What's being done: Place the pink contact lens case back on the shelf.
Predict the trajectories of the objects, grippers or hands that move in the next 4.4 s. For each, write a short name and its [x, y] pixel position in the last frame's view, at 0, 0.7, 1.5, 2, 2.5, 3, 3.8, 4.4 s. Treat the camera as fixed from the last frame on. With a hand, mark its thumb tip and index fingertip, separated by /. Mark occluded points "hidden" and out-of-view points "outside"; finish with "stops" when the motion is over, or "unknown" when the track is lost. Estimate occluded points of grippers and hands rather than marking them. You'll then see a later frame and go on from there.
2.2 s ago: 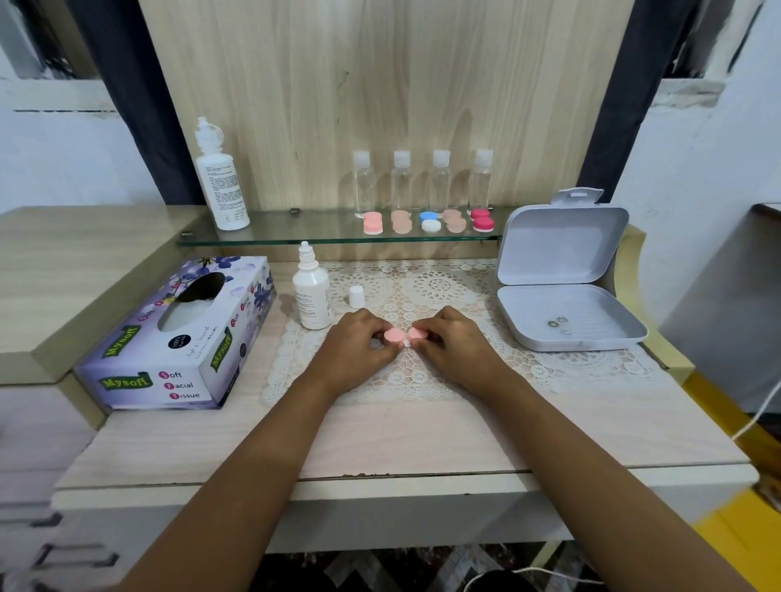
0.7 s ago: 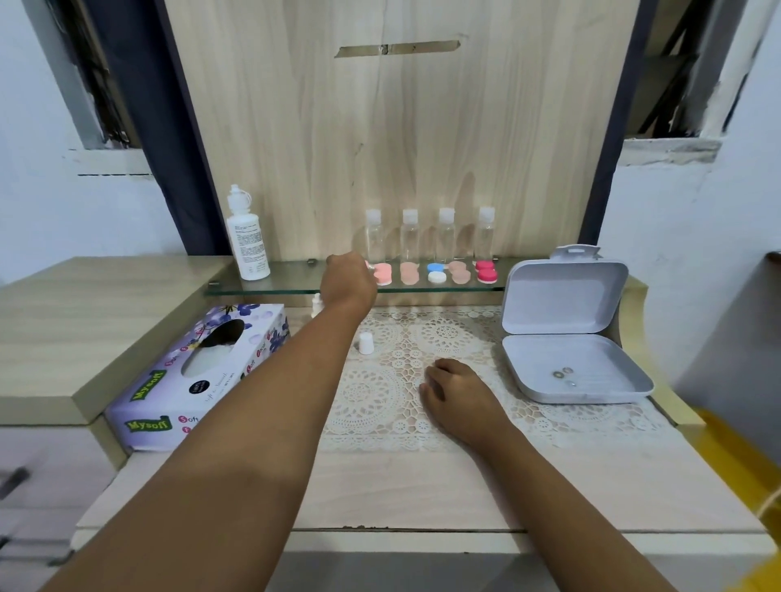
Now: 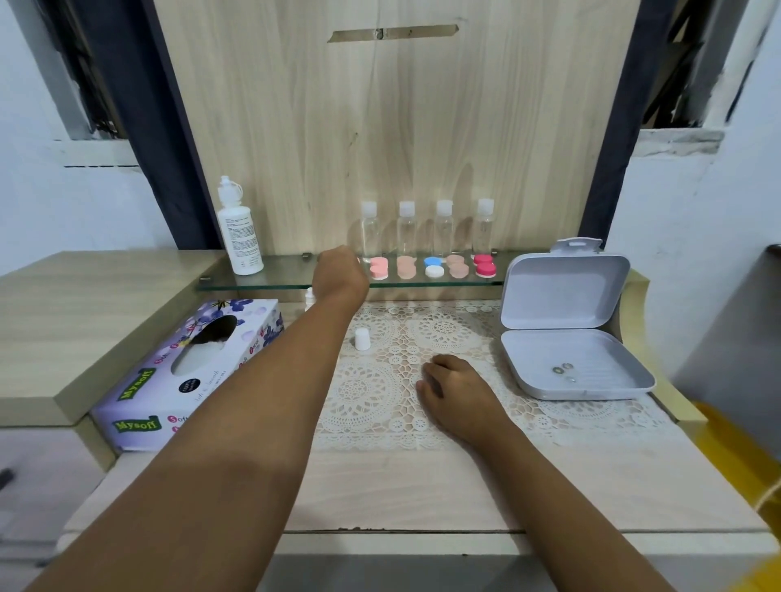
contact lens case with white base: [378, 269] [381, 267] [385, 261] [409, 367] [411, 381] stops
pink lens case cap: [378, 270] [380, 267] [382, 263] [398, 366] [400, 377] stops
pink lens case cap: [379, 261] [381, 262] [389, 252] [418, 359] [420, 375] stops
left hand: [344, 269]/[347, 271] [381, 269]/[367, 268] [384, 266]/[376, 273] [398, 371]/[397, 357] [405, 381]/[401, 357] [405, 382]/[406, 366] [406, 382]/[407, 367] [401, 383]/[406, 356]
right hand: [424, 379]/[436, 392] [424, 379]/[436, 393] [424, 381]/[434, 393] [435, 375]/[431, 386] [420, 379]/[414, 370] [415, 385]/[418, 378] [410, 379]/[408, 371] [409, 381]/[408, 370]

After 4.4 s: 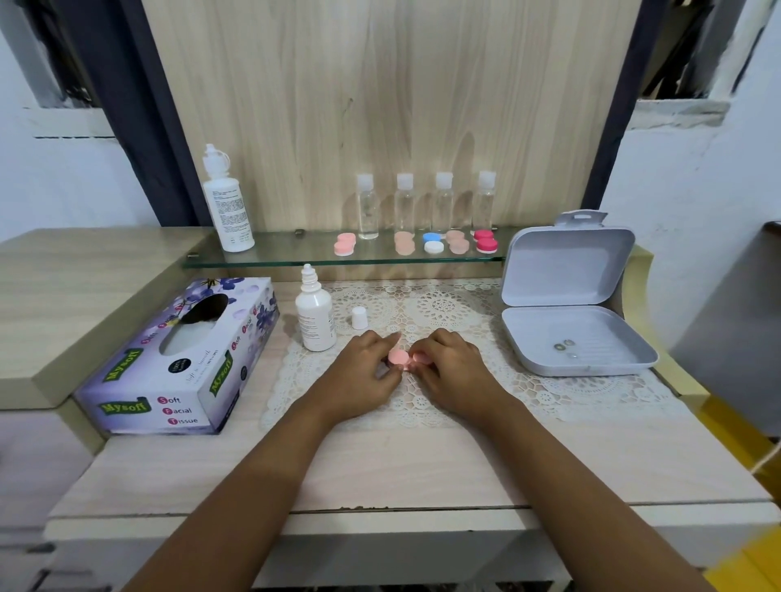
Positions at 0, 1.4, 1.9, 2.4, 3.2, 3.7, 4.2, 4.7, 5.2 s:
pink lens case cap: [398, 356] [388, 337] stops
pink lens case cap: [420, 359] [420, 359] [420, 360] [420, 360] [421, 359] [422, 359] [421, 359] [422, 359] [428, 334]
left hand: [401, 361]/[405, 334] [388, 340]/[386, 321] [395, 341]/[392, 322] [374, 347]/[392, 329] [405, 364]/[399, 351] stops
right hand: [409, 359]/[407, 348] [413, 362]/[408, 352] [411, 364]/[408, 355] [412, 364]/[408, 351] [412, 364]/[416, 356] [404, 367]/[411, 338] [410, 364]/[416, 348] [413, 365]/[414, 349] [426, 333]/[434, 335]

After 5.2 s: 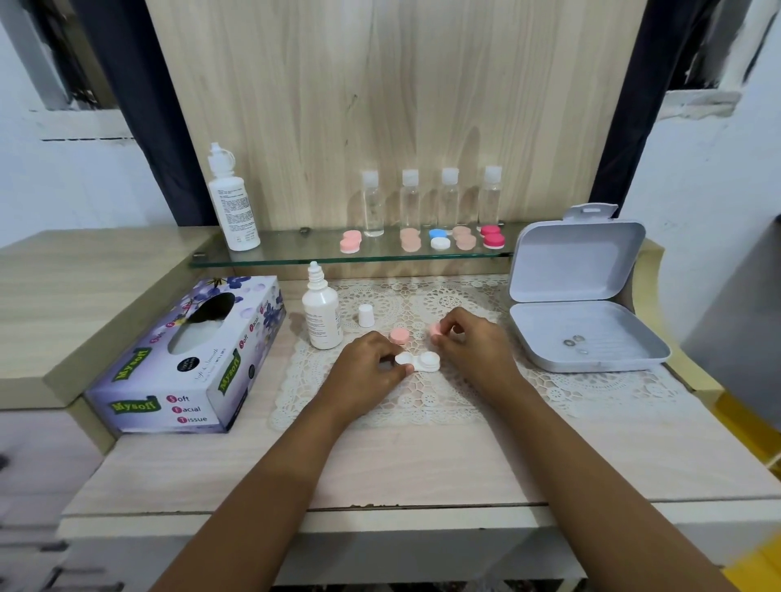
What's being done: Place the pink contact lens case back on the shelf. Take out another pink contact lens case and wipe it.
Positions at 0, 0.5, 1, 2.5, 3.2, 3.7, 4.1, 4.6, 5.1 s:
contact lens case with white base: [417, 361] [417, 361] [418, 359] hidden [526, 296] [426, 354] [424, 361] stops
left hand: [411, 361]/[407, 348] [411, 361]/[406, 347] [412, 362]/[406, 334] [407, 359]/[387, 334] [407, 360]/[387, 334] [399, 357]/[386, 330] [391, 344]/[397, 331] [245, 264]/[257, 255] [213, 320]/[219, 325]
right hand: [433, 330]/[441, 332] [425, 334]/[426, 337] [424, 363]/[424, 347] [614, 344]/[572, 325] [530, 310]/[534, 288] [433, 357]/[435, 340] [432, 368]/[434, 354] stops

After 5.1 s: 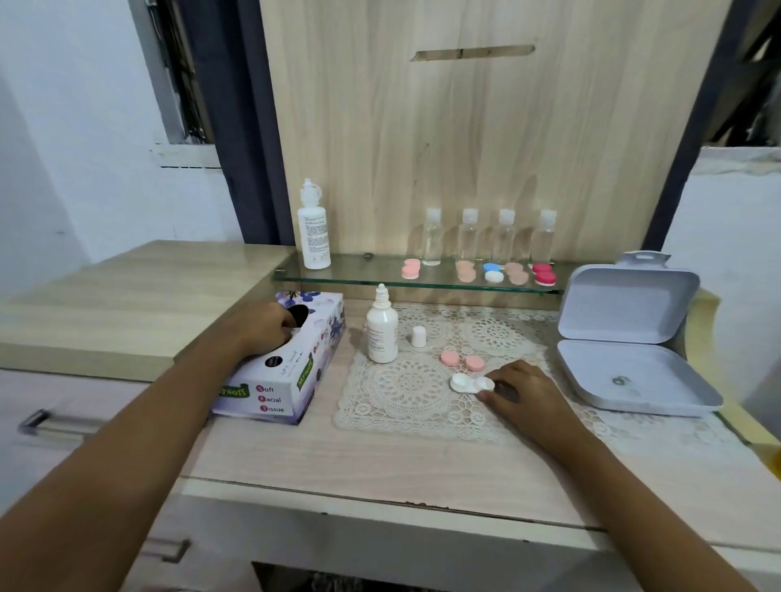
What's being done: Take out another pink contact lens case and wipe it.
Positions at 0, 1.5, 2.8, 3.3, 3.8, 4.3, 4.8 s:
white facial tissue: hidden [281, 313] [449, 400] stops
left hand: [289, 327]/[291, 332] [288, 270]/[290, 277] [467, 371]/[456, 374] [460, 388]/[465, 383] [460, 388]/[461, 387] [463, 385]/[464, 384] [462, 383]/[464, 377]

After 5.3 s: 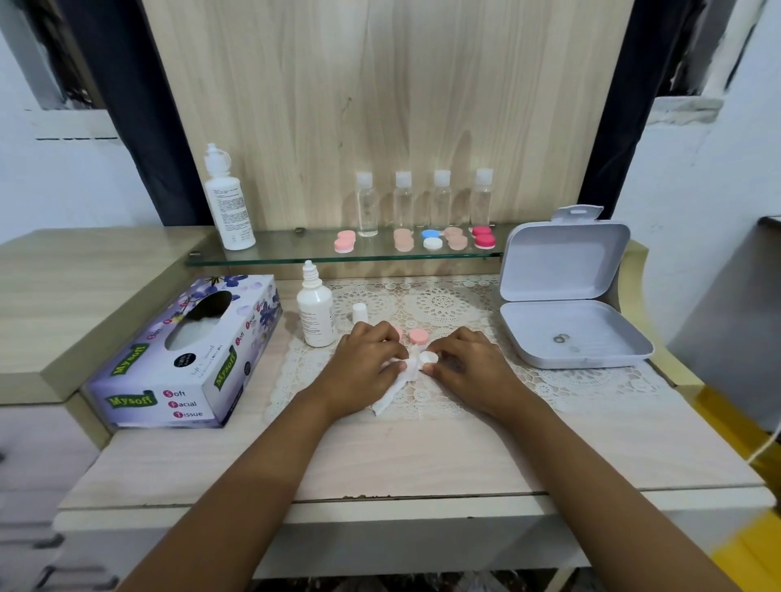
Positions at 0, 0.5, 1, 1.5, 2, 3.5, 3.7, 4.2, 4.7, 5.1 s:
white facial tissue: [398, 381] [395, 381] [396, 369] [422, 356] [450, 369] [430, 363] stops
left hand: [406, 360]/[407, 355] [405, 361]/[403, 357] [406, 339]/[399, 339] [403, 335]/[413, 337] [416, 363]/[414, 348] [409, 361]/[416, 348] stops
right hand: [422, 364]/[423, 348] [420, 365]/[424, 351] [421, 347]/[420, 325] [445, 331]/[440, 333] [463, 346]/[443, 352] [436, 359]/[421, 354] [431, 357]/[419, 353] [430, 358]/[423, 348] stops

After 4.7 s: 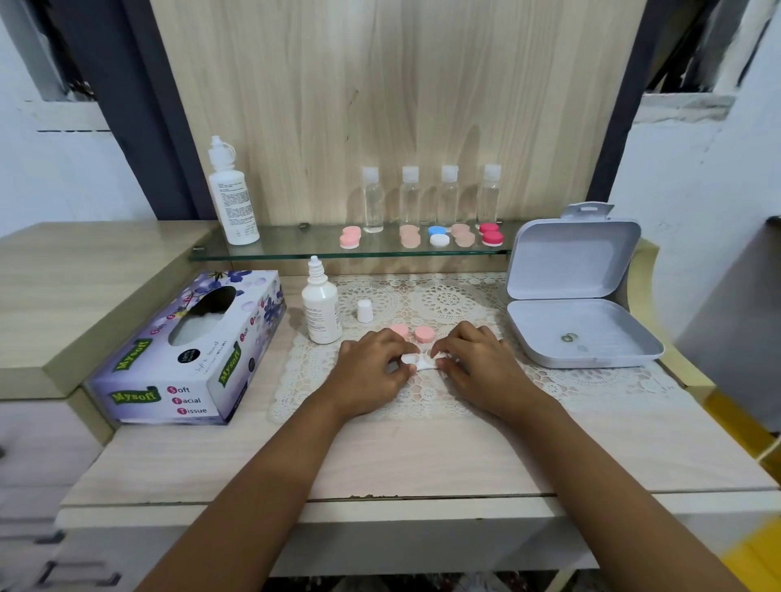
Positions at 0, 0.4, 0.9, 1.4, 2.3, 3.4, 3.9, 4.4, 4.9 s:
contact lens case with white base: [419, 360] [419, 360] [419, 361] [419, 360] [427, 345] [423, 334] [419, 341] [418, 348] [422, 339]
white facial tissue: [437, 358] [438, 358] [438, 359] [437, 356] [458, 344] [453, 334] [434, 343] stops
left hand: [415, 357]/[422, 345] [415, 358]/[422, 345] [414, 359]/[421, 345] [414, 357]/[422, 343] [418, 337]/[422, 332] [420, 347]/[416, 316] [428, 353]/[420, 324] [426, 357]/[424, 330] [426, 353]/[418, 323]
right hand: [437, 357]/[427, 348] [435, 352]/[429, 343] [434, 358]/[423, 349] [435, 352]/[432, 342] [447, 322]/[444, 331] [461, 336]/[454, 326] [440, 339]/[432, 333] [428, 347]/[415, 340] [443, 342]/[429, 337]

